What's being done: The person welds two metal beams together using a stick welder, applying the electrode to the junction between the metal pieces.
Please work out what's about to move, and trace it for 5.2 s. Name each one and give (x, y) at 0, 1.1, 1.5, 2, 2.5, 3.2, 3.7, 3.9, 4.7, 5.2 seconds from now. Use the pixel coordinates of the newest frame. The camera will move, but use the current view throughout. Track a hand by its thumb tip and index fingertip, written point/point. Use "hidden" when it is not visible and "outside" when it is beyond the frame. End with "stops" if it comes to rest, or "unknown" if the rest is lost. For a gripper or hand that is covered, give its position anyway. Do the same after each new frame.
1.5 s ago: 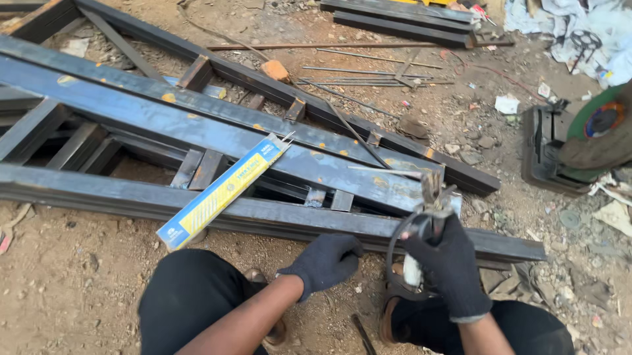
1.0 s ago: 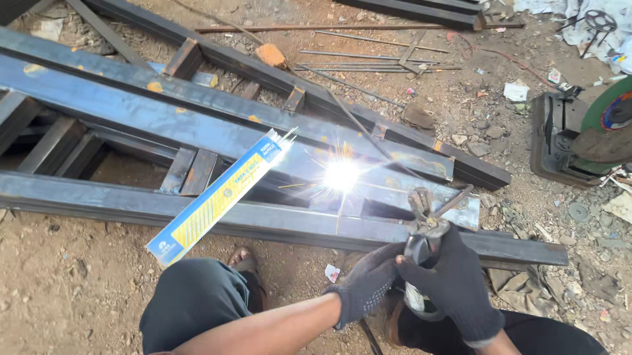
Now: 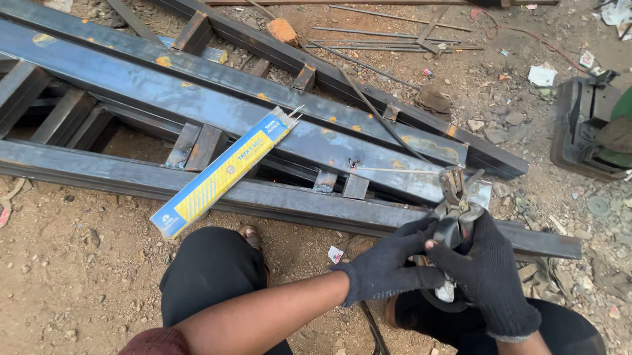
welding electrode holder with rod: (452, 217) (440, 246) (439, 245) (498, 242) (460, 314) (442, 299) (447, 291) stops
left hand: (444, 284)/(452, 238) (438, 319)/(450, 273) (437, 319)/(447, 276) (447, 290)/(466, 256) (424, 324)/(442, 290) (409, 290)/(412, 293) (425, 308)/(441, 283) (410, 302)/(434, 273) (411, 298)/(434, 272) (424, 291)/(443, 273)
right hand: (428, 244)/(449, 221) (424, 284)/(440, 237) (421, 287)/(440, 244) (460, 261)/(482, 240) (406, 303)/(432, 296) (407, 281)/(426, 278) (410, 278)/(437, 276) (404, 277)/(420, 275) (403, 276)/(419, 277) (407, 275)/(414, 276)

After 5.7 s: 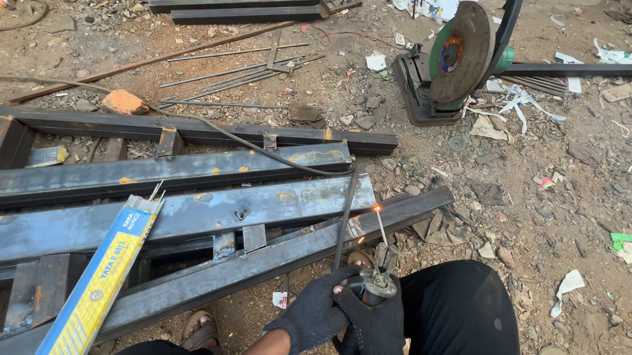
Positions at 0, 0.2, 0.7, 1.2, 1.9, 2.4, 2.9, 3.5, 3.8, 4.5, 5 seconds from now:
left hand: (341, 314)/(363, 270) (343, 314)/(363, 269) (350, 302)/(360, 267) (352, 296)/(359, 267) (349, 297)/(357, 269) (351, 294)/(358, 268) (352, 297)/(360, 268) (352, 288)/(356, 267) (348, 289)/(354, 271) (349, 287)/(356, 266) (349, 283)/(354, 266)
right hand: (338, 285)/(364, 279) (339, 288)/(361, 279) (339, 287)/(353, 275) (341, 288)/(355, 277) (340, 287)/(350, 280) (341, 286)/(350, 277) (337, 288)/(358, 282) (341, 286)/(352, 280) stops

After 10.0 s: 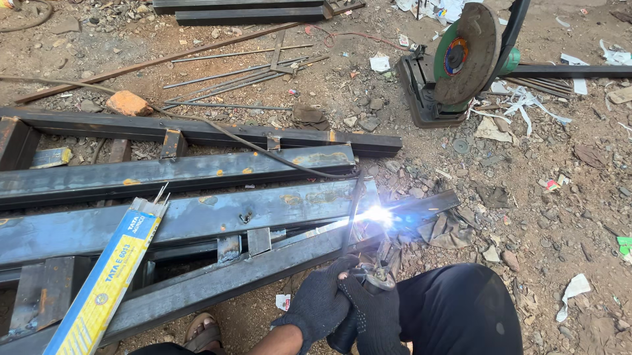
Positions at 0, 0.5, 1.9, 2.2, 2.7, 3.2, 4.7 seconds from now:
welding electrode holder with rod: (378, 278) (364, 269) (335, 225) (336, 223) stops
left hand: (349, 278)/(356, 262) (360, 308)/(357, 258) (363, 277)/(365, 256) (363, 273)/(363, 255) (361, 274)/(358, 251) (362, 274)/(354, 236) (361, 270)/(351, 228)
right hand: (343, 277)/(354, 271) (335, 287)/(348, 265) (317, 242)/(329, 187) (318, 242)/(332, 191) (325, 238)/(335, 191) (328, 232)/(339, 186) (332, 230)/(339, 191)

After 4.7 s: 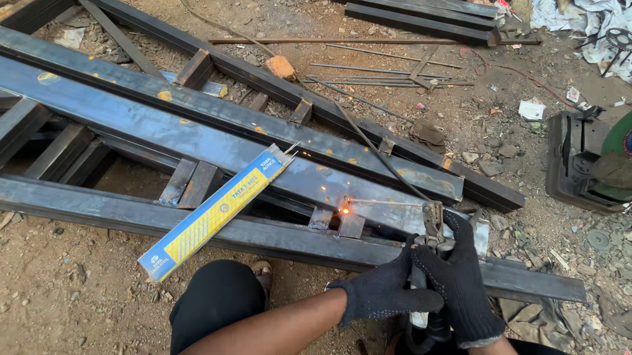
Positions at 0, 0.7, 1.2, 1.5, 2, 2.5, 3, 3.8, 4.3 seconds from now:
left hand: (437, 305)/(438, 260) (435, 301)/(433, 258) (437, 299)/(430, 259) (438, 301)/(432, 260) (434, 301)/(415, 267) (441, 304)/(439, 265) (443, 301)/(441, 261) (443, 302)/(444, 259) (435, 301)/(433, 274)
right hand: (418, 251)/(441, 219) (411, 249)/(432, 218) (409, 248)/(429, 220) (411, 248)/(429, 218) (415, 247)/(435, 217) (411, 248)/(431, 219) stops

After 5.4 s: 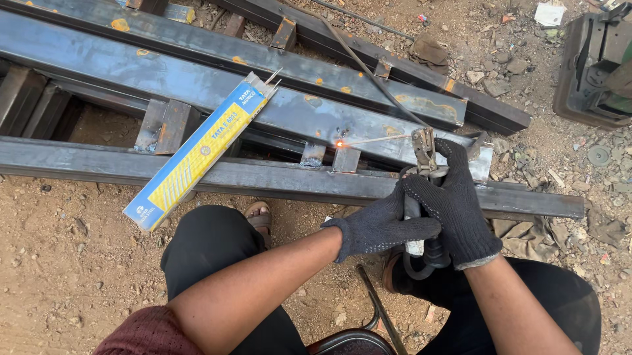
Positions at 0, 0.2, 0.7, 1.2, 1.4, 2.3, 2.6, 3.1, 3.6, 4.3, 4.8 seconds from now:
left hand: (438, 229)/(434, 195) (439, 228)/(436, 191) (439, 231)/(436, 192) (440, 230)/(439, 196) (435, 229)/(431, 190) (438, 231)/(438, 194) (440, 229)/(443, 210) (437, 231)/(434, 191) stops
right hand: (407, 178)/(427, 148) (407, 177)/(426, 148) (411, 177)/(435, 146) (409, 178)/(430, 147) (409, 178)/(428, 149) (410, 180)/(430, 146) (407, 177)/(426, 148) (413, 177)/(439, 142) (408, 179)/(428, 146) (411, 175)/(438, 143) (408, 176)/(427, 147)

